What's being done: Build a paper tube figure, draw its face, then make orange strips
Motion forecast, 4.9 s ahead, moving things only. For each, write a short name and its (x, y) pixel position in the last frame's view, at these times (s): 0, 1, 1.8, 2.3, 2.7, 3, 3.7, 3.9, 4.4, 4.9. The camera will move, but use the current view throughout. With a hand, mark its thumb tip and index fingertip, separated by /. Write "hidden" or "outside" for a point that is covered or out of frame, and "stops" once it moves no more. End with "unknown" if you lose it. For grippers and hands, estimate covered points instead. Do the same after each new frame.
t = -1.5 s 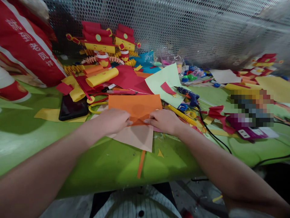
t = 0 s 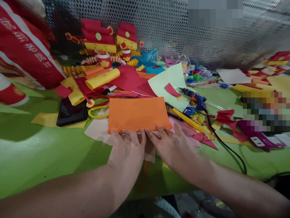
left hand: (129, 145)/(139, 130) (126, 135)/(131, 137) (134, 120)/(128, 125) (135, 120)/(130, 121) (136, 121)/(131, 120) (136, 121)/(130, 120) (134, 123)/(132, 123) (134, 130)/(137, 131) (136, 135)/(139, 130) (126, 138)/(135, 127)
right hand: (157, 141)/(145, 130) (160, 132)/(158, 134) (160, 119)/(156, 121) (158, 118)/(158, 120) (154, 119)/(158, 120) (154, 119)/(158, 120) (155, 120)/(158, 122) (156, 121)/(156, 121) (151, 133)/(144, 126) (159, 134)/(149, 126)

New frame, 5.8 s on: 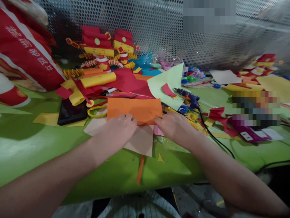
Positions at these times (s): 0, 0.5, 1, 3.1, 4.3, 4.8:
left hand: (124, 127)/(130, 128) (125, 122)/(127, 126) (130, 119)/(127, 121) (111, 130)/(114, 136) (129, 122)/(129, 124) (130, 118)/(131, 120)
right hand: (162, 125)/(159, 127) (163, 120)/(158, 122) (159, 118)/(155, 121) (165, 126)/(163, 131) (158, 119)/(154, 122) (157, 117)/(150, 116)

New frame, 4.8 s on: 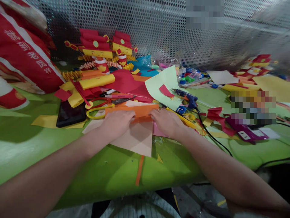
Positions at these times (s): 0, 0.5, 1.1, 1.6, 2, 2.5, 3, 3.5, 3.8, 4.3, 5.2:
orange paper sheet: (133, 113) (133, 113) (133, 112) (135, 112) (136, 112) (136, 102) (134, 93) (134, 89) (124, 84) (124, 87) (123, 107)
left hand: (129, 119)/(130, 121) (133, 121)/(133, 120) (131, 121)/(130, 120) (134, 120)/(133, 122) (129, 118)/(129, 120) (117, 103)/(114, 107) (111, 96)/(110, 101) (105, 91)/(107, 88) (115, 100)/(119, 97) (113, 84)/(128, 96) (99, 82)/(90, 62)
right hand: (156, 118)/(149, 117) (154, 117)/(148, 119) (153, 117)/(150, 119) (147, 118)/(142, 117) (152, 116)/(146, 119) (162, 107)/(157, 112) (167, 101)/(162, 103) (169, 98)/(163, 98) (165, 100)/(158, 97) (160, 105)/(150, 101) (149, 116)/(148, 109)

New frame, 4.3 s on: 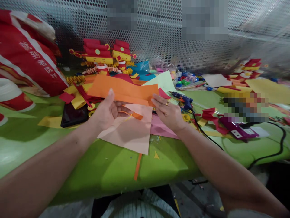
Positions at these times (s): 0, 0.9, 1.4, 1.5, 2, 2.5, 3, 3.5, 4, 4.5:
orange paper sheet: (123, 90) (123, 108) (125, 110) (124, 111) (128, 105) (128, 103) (125, 100) (129, 101) (127, 105) (127, 104)
left hand: (114, 87)/(127, 97) (101, 85)/(94, 69) unknown
right hand: (156, 106)/(147, 102) (146, 117)/(146, 110) (148, 114)/(142, 105) (148, 115)/(142, 106) (148, 114)/(147, 109) (154, 113)/(147, 109) (154, 112)/(149, 107) (153, 112)/(149, 106) (154, 113)/(144, 109) (151, 114)/(143, 109)

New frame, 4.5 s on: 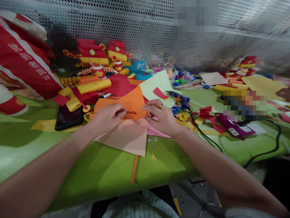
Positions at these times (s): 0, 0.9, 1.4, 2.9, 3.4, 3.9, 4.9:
orange paper sheet: (122, 105) (119, 113) (119, 114) (119, 117) (116, 118) (112, 118) (107, 121)
left hand: (123, 113)/(124, 115) (126, 125)/(124, 128) (125, 120)/(124, 123) (115, 121)/(113, 125) (98, 124)/(96, 131) unknown
right hand: (147, 115)/(139, 110) (144, 123)/(144, 126) (144, 117)/(144, 120) unknown

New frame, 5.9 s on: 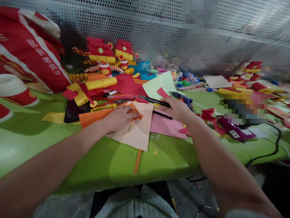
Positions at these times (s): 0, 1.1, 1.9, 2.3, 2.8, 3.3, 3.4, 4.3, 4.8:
yellow and black utility knife: (162, 104) (155, 110) (155, 112) (155, 113) (153, 114) (151, 116) stops
right hand: (157, 107)/(158, 104) (158, 112)/(153, 108) (158, 114)/(152, 110) (159, 116)/(152, 112) (157, 117)/(151, 113) (155, 119)/(149, 115) (155, 119)/(149, 115) (153, 121)/(148, 117) (157, 119)/(152, 116)

